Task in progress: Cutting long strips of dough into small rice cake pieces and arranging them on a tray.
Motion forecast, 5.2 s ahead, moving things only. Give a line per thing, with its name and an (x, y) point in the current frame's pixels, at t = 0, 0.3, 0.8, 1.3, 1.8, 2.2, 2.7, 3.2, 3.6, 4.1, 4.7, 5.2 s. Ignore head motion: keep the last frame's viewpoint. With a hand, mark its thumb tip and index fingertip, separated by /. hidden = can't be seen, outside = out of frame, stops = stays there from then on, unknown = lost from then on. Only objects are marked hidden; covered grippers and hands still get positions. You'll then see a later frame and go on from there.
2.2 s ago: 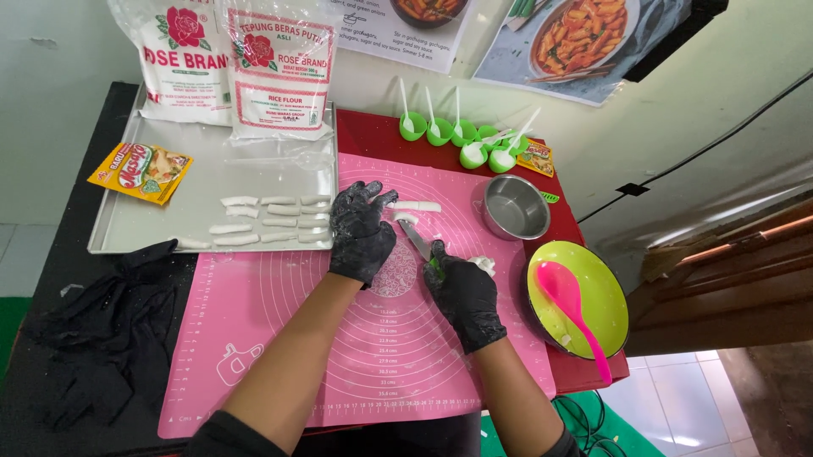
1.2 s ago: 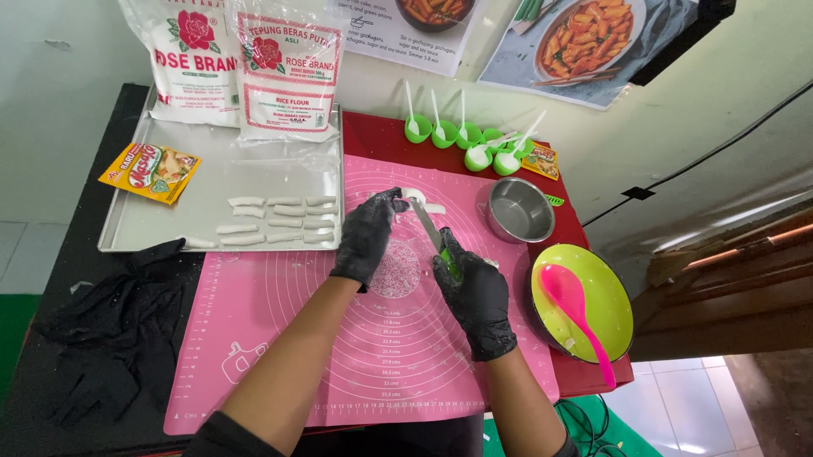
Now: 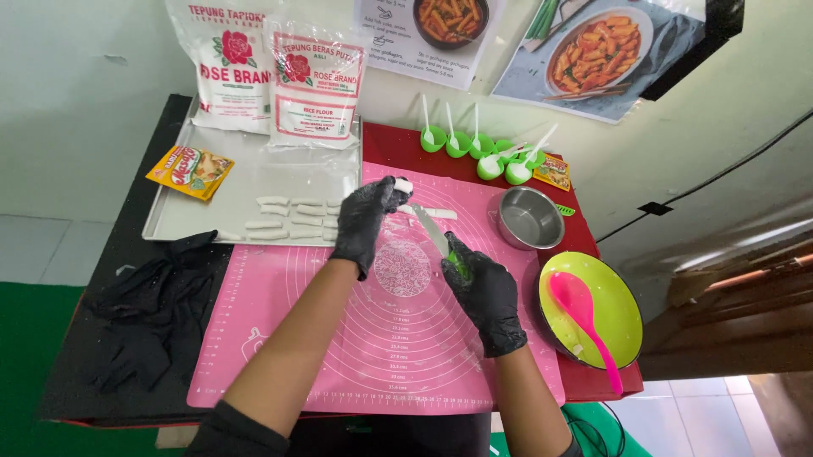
knife with green handle: (441, 241) (443, 240) (439, 243) (441, 244) (442, 245) (442, 246) (440, 249) (440, 249) (440, 249) (441, 250) (445, 247) (473, 235)
small white dough piece: (403, 185) (327, 170) (280, 197) (235, 223) (234, 226) (229, 223) stops
left hand: (393, 182)/(400, 186) (315, 173)/(320, 161) (229, 203)/(211, 204) (244, 217)/(219, 223) (231, 209)/(206, 219) (228, 208)/(203, 225) (222, 208)/(196, 217) (222, 210)/(194, 212) (220, 201)/(183, 204) (214, 252)/(183, 240) (176, 324)/(174, 303) (145, 293)/(161, 270)
right hand: (440, 265)/(452, 242) (441, 265)/(454, 242) (438, 268)/(452, 247) (441, 267)/(453, 246) (441, 268)/(454, 246) (439, 268)/(454, 249) (441, 269)/(452, 250) (440, 269)/(451, 250) (442, 270)/(452, 250) (440, 270)/(452, 248) (443, 269)/(456, 246) (475, 255)/(481, 237)

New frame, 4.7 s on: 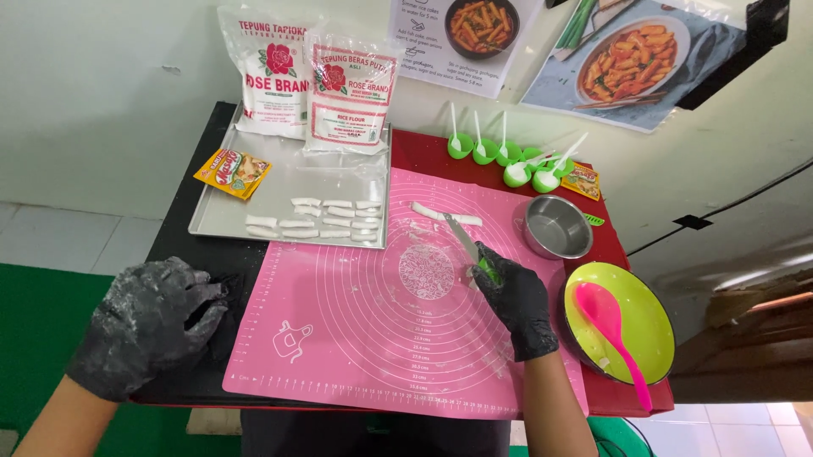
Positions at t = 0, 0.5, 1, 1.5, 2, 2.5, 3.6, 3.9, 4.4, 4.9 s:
knife with green handle: (470, 248) (499, 237) (523, 244) (496, 236) (456, 226) (443, 246) stops
left hand: (217, 306)/(216, 287) (194, 274)/(209, 254) (434, 233)/(425, 144) (411, 175)/(411, 138) (421, 215)/(433, 181) (414, 219)/(424, 189) (410, 220)/(417, 191) (412, 221)/(416, 191) stops
right hand: (468, 269)/(481, 247) (500, 257)/(507, 239) (522, 255)/(532, 249) (496, 255)/(505, 236) (453, 246)/(465, 229) (435, 256)/(448, 246) (433, 259)/(447, 247) (435, 259)/(446, 247) (438, 255)/(445, 245) (427, 247)/(437, 224)

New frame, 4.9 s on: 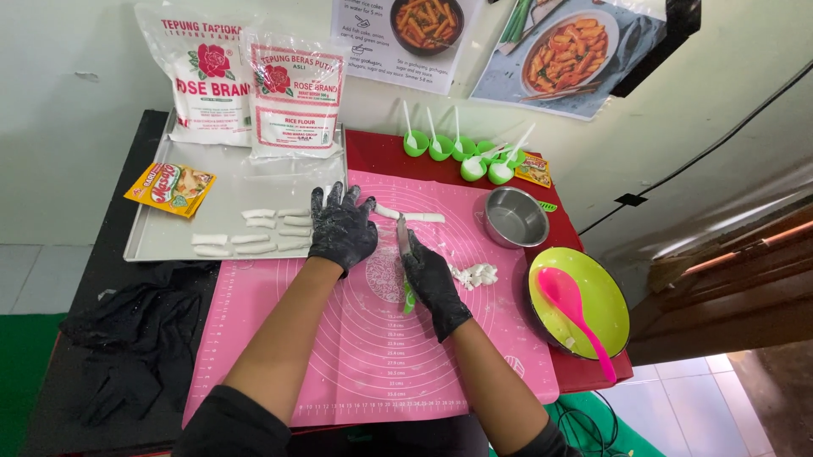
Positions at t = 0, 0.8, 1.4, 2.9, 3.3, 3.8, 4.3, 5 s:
knife with green handle: (405, 254) (409, 253) (393, 265) (392, 251) (393, 251) stops
right hand: (392, 252)/(399, 227) (399, 259)/(408, 238) (378, 285)/(397, 246) (391, 273)/(396, 255) (392, 276)/(399, 262) (390, 273)/(399, 263) (394, 272)/(397, 257) (392, 273)/(402, 272)

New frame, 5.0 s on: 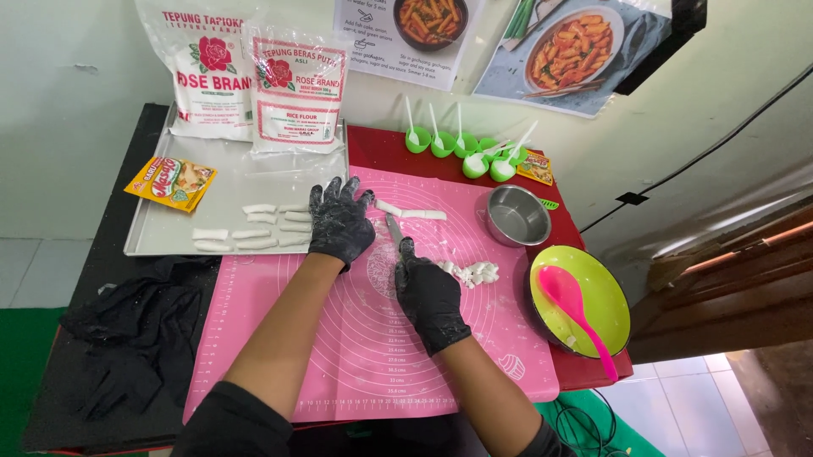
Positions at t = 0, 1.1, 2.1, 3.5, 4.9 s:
knife with green handle: (400, 249) (396, 247) (394, 245) (425, 232) (424, 237)
left hand: (365, 223)/(370, 195) (366, 225)/(371, 196) (375, 221)/(376, 195) (386, 222)/(390, 205) (389, 221)/(390, 204)
right hand: (394, 270)/(404, 269) (390, 273)/(401, 268) (389, 270)/(403, 268) (435, 254)/(434, 233) (430, 254)/(430, 236)

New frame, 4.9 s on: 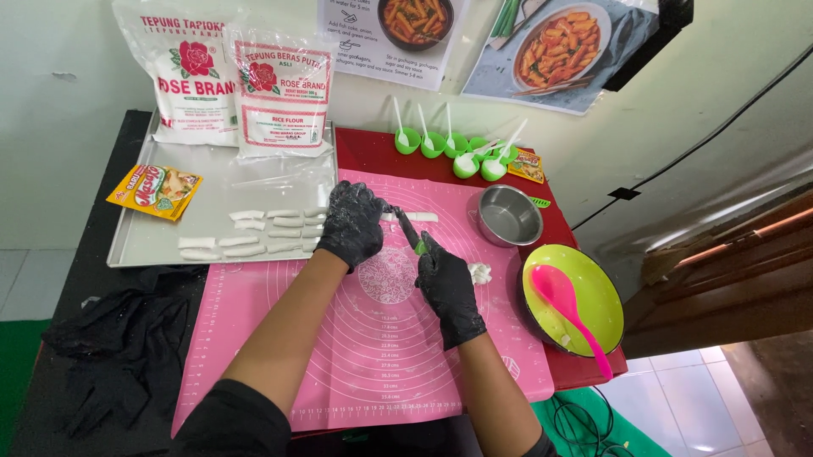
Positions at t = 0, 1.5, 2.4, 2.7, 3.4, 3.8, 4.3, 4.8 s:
small white dough piece: hidden (379, 219) (375, 224) (376, 223) (382, 235) (378, 242) (380, 245) (387, 225)
left hand: (380, 222)/(381, 205) (370, 223)/(370, 215) (374, 228)/(370, 213) (372, 224)/(370, 206) (378, 229)/(367, 226) (374, 220)/(364, 219) (380, 246)/(371, 233) (393, 226)/(377, 224)

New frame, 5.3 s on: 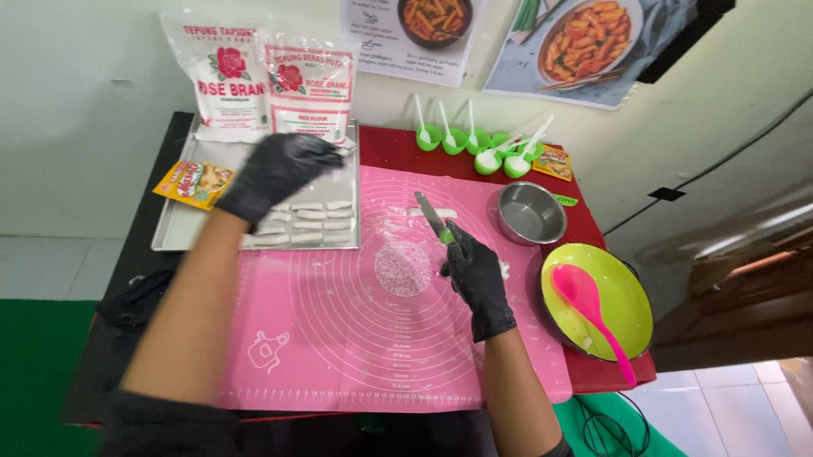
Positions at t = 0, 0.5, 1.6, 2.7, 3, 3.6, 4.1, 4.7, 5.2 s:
small white dough piece: (344, 151) (214, 203) (244, 215) (245, 217) (249, 219) (241, 220) stops
left hand: (334, 168)/(333, 153) (211, 213)/(202, 202) (255, 222)/(242, 220) (255, 196)/(230, 207) (242, 205)/(225, 197) (224, 223)/(194, 204) (229, 219)/(215, 205) (230, 217)/(211, 204) (223, 213)/(207, 206)

